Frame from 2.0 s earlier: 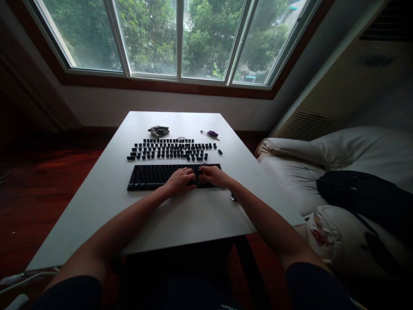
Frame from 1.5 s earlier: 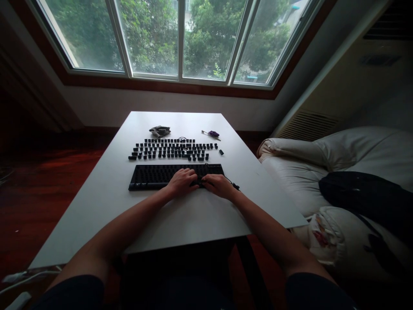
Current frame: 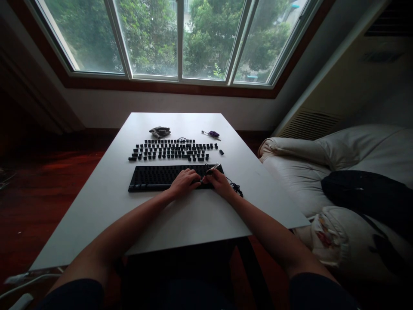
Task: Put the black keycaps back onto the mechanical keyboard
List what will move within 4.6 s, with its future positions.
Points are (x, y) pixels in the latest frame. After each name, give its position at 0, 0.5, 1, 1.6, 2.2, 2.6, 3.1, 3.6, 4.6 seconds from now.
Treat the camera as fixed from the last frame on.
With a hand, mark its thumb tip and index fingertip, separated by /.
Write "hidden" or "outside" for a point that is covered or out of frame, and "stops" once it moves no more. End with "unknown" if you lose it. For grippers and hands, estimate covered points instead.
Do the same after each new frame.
wire keycap puller: (210, 171) (205, 162) (202, 160) (201, 158) (200, 157) (198, 159) (191, 162) (195, 162) (191, 170)
black keycap: (201, 181) (198, 172) (191, 166) (182, 157) hidden hidden hidden hidden hidden
left hand: (201, 185)/(200, 182) (197, 176)/(200, 168) (191, 169)/(194, 165) (182, 159)/(183, 157) (184, 163)/(185, 161) (180, 185)/(183, 169) (179, 183)/(182, 168) (178, 182)/(182, 168) (183, 181)/(186, 176)
right hand: (207, 177)/(207, 176) (203, 166)/(204, 166) (200, 160)/(201, 160) (198, 159)/(199, 160) (198, 158)/(198, 159) (196, 158)/(197, 158) (190, 166)/(190, 164) (194, 167)/(194, 163) (191, 176)/(190, 174)

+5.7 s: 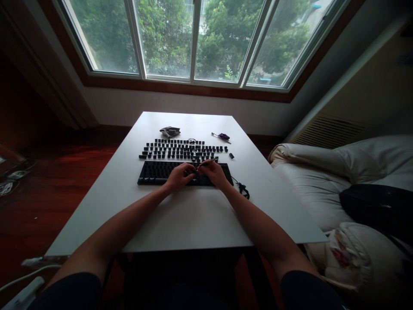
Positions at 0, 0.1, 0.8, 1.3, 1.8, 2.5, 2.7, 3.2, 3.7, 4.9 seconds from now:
black keycap: (195, 171) (195, 171) (196, 171) (195, 168) (194, 167) (193, 165) (191, 162) (186, 157) (191, 158) (190, 159)
left hand: (195, 175)/(195, 170) (195, 174)/(195, 169) (195, 174)/(196, 171) (193, 169)/(194, 168) (192, 168)/(193, 166) (192, 168)/(193, 162) (188, 164)/(190, 163) (185, 159)/(187, 155) (189, 160)/(191, 157) (191, 160)/(190, 159)

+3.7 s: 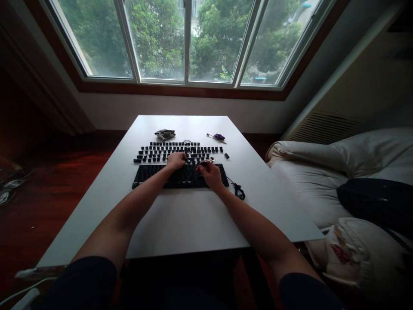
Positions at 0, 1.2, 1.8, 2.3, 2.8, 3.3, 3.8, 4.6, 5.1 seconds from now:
wire keycap puller: (205, 163) (204, 163) (203, 163) (195, 165) (192, 163) (191, 172) (193, 175) (189, 179) (191, 176)
left hand: (184, 162)/(186, 159) (186, 162)/(185, 161) (184, 160)/(184, 159) (183, 183)/(184, 180) (182, 185)/(183, 181) (185, 185)/(184, 181) stops
right hand: (200, 166)/(200, 165) (199, 166)/(200, 166) (199, 167)/(199, 166) (191, 171)/(192, 168) (193, 167)/(191, 160) (193, 168)/(193, 169) (195, 175)/(194, 172) (189, 185)/(188, 181) (191, 178)/(191, 178)

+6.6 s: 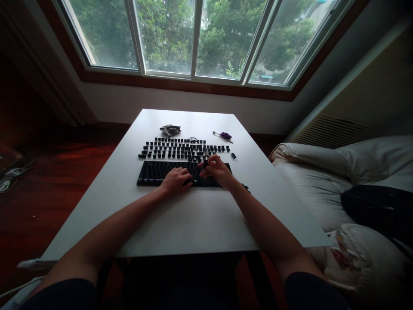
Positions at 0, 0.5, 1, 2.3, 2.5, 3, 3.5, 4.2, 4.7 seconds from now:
wire keycap puller: (205, 164) (207, 163) (208, 165) (197, 176) (201, 171) (201, 172) (197, 176) (203, 171) (204, 172)
right hand: (207, 167)/(211, 163) (208, 167)/(209, 159) (207, 162)/(205, 164) (198, 180)/(195, 180) (199, 176)/(197, 176) (199, 178)/(197, 178) (197, 181)/(194, 181) (201, 175)/(199, 174) (200, 177)/(198, 176)

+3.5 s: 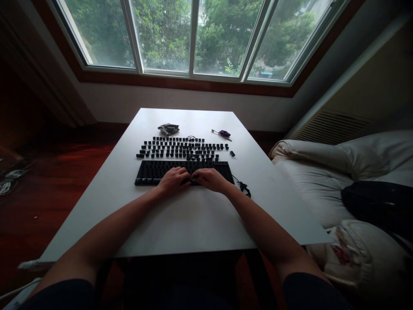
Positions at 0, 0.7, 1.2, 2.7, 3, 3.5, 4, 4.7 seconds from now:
right hand: (195, 180)/(191, 180) (199, 174)/(197, 173) (198, 176)/(196, 175) (195, 181)/(193, 179) (194, 177)/(195, 177) stops

